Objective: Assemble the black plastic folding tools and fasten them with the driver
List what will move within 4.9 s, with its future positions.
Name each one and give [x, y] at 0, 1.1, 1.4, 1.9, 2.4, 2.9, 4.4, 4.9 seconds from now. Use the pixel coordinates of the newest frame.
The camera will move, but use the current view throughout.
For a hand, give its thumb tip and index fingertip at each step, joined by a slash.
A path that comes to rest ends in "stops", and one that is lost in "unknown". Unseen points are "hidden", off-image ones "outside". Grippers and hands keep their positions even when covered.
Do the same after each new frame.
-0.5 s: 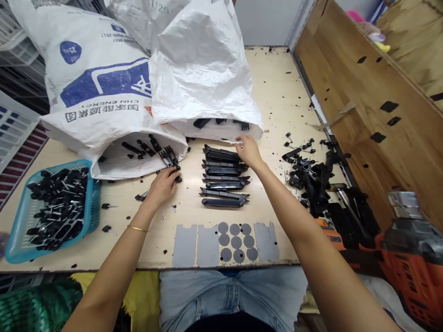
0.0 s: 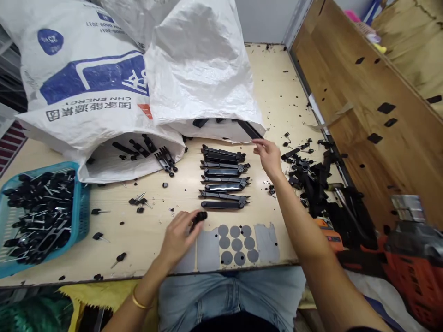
short black ball-ended link: [199, 219] [216, 239] [220, 235] [221, 234] [222, 230] hidden hidden [239, 298]
black plastic channel body: [251, 130] [246, 235] [237, 234] [233, 232] [234, 232] [233, 234] [237, 250] [234, 246]
left hand: [200, 221]/[202, 210] [218, 239]/[219, 227] [225, 235]/[222, 225] [226, 233]/[224, 224] [229, 232]/[226, 224] [226, 225]/[225, 216] [228, 239]/[232, 238] [239, 251]/[236, 245]
right hand: [258, 143]/[252, 141] [252, 250]/[257, 237] [234, 244]/[237, 221] [234, 239]/[230, 222] [234, 239]/[231, 222] [235, 240]/[229, 223] [271, 230]/[266, 215] [278, 223]/[257, 221]

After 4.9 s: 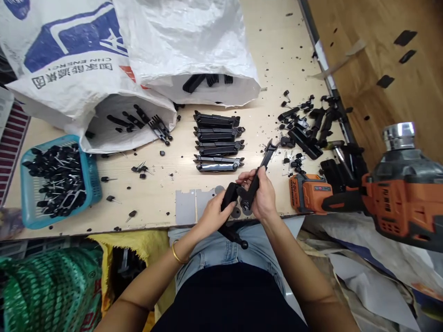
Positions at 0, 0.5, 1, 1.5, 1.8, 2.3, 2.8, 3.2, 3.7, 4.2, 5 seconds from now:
short black ball-ended link: [234, 236] [237, 240] [238, 247] [234, 237] [233, 228] [235, 234] [242, 253] [234, 251] [230, 248] [223, 243] [201, 213]
black plastic channel body: [229, 196] [230, 198] [233, 207] [231, 199] [224, 194] [227, 196] [241, 208] [239, 209] [240, 209] [237, 204] [223, 196]
black plastic forked arm: [260, 172] [260, 166] [249, 173] [247, 171] [235, 166] [240, 168] [259, 173] [260, 174] [260, 178] [262, 181] [254, 185]
left hand: [234, 201]/[233, 198] [231, 203]/[232, 195] [230, 213]/[231, 201] [232, 207]/[232, 199] [224, 198]/[222, 181] [227, 201]/[226, 183] [238, 216]/[239, 198] [233, 217]/[236, 198] [226, 216]/[235, 198] [229, 212]/[238, 195] [228, 199]/[229, 187]
right hand: [266, 165]/[251, 175] [255, 165]/[247, 172] [246, 172]/[241, 185] [246, 166]/[238, 177] [235, 196]/[241, 183] [248, 200]/[253, 195] [250, 178]/[246, 193] [250, 177]/[249, 193] [252, 179]/[248, 193] [255, 180]/[249, 192] [236, 200]/[235, 187]

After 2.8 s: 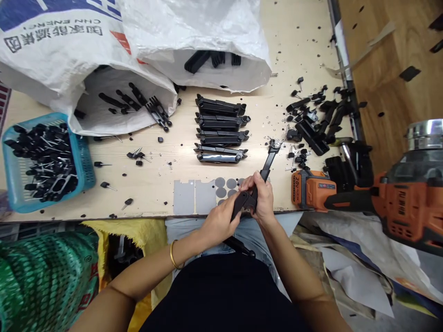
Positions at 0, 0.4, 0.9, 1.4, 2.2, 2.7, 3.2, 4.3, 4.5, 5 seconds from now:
short black ball-ended link: [240, 247] [233, 244] [228, 241] [221, 236] [201, 205] [199, 205] [202, 199] [199, 193] stops
black plastic channel body: [242, 203] [240, 203] [241, 203] [237, 198] [224, 189] [224, 189] [221, 179] [217, 180] stops
black plastic forked arm: [267, 168] [266, 169] [266, 173] [267, 176] [258, 180] [259, 180] [252, 178] stops
left hand: [238, 211]/[241, 192] [233, 211]/[237, 192] [226, 210]/[236, 192] [229, 206]/[239, 189] [229, 192]/[230, 180] [228, 192]/[231, 181] [231, 190]/[234, 171] [151, 161]/[124, 153] [156, 159]/[134, 148] [154, 153]/[150, 147]
right hand: [255, 172]/[248, 188] [255, 171]/[251, 187] [257, 174]/[250, 188] [260, 175]/[251, 186] [236, 194]/[237, 181] [235, 194]/[236, 182] [272, 159]/[273, 153] [298, 118]/[298, 112] [292, 120]/[295, 116] [264, 161]/[270, 158]

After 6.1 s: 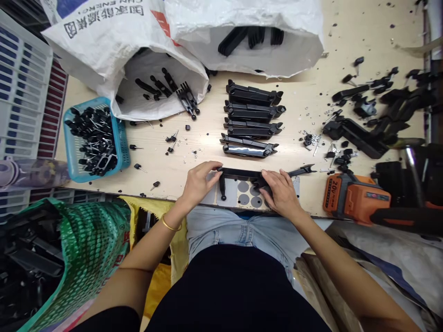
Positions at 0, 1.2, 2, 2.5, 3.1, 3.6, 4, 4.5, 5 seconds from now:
short black ball-ended link: [222, 186] [224, 178] [222, 190] [221, 199] [262, 243] [273, 252] [259, 256] [259, 246] [258, 208]
black plastic channel body: [242, 174] [232, 173] [246, 174] [247, 180] [265, 199] [259, 218] [252, 223] [249, 214] [277, 187]
black plastic forked arm: [285, 176] [272, 172] [286, 177] [289, 184] [300, 162] [298, 163] [277, 171] [284, 156] [338, 166]
left hand: [220, 171]/[221, 165] [225, 185]/[214, 168] [242, 184]/[237, 159] [250, 188]/[237, 176] [262, 204]/[261, 194] [270, 213]/[268, 216] [262, 199]/[265, 213] [258, 192]/[262, 196] [273, 249]/[272, 179]
right hand: [261, 188]/[263, 172] [231, 177]/[218, 165] [264, 184]/[264, 173] [269, 188]/[261, 177] [288, 173]/[269, 176] [279, 176]/[260, 187] [262, 180]/[250, 193] [271, 171]/[254, 184] [313, 159]/[290, 169]

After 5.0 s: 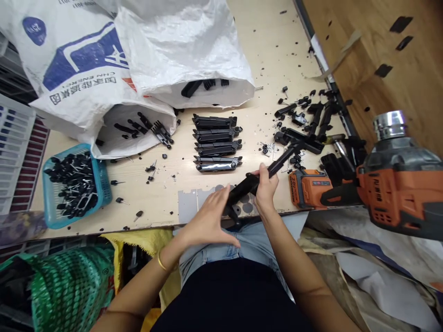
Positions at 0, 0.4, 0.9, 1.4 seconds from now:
short black ball-ended link: [231, 212] [190, 207] hidden hidden
black plastic channel body: [242, 190] [217, 190] [220, 238] [232, 215]
black plastic forked arm: [278, 163] [241, 176] [244, 246] [252, 210]
left hand: [248, 246]/[237, 184] [224, 199]/[220, 177] [222, 259]/[226, 232] [242, 225]/[235, 191]
right hand: [258, 162]/[252, 173] [243, 186]/[253, 172] [237, 263]/[252, 258] [234, 189]/[228, 189]

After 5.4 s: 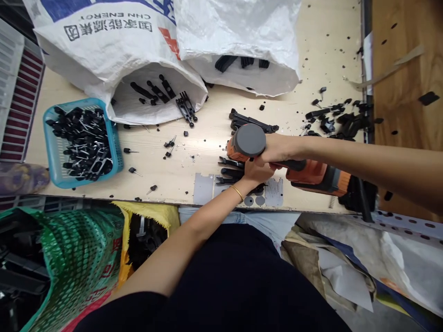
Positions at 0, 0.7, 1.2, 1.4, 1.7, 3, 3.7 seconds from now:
orange cordless impact driver: [277, 157] [265, 174] [275, 183] [279, 186] [286, 192] [328, 158] [319, 176]
right hand: [265, 167]/[263, 164] [256, 183]/[251, 176] unknown

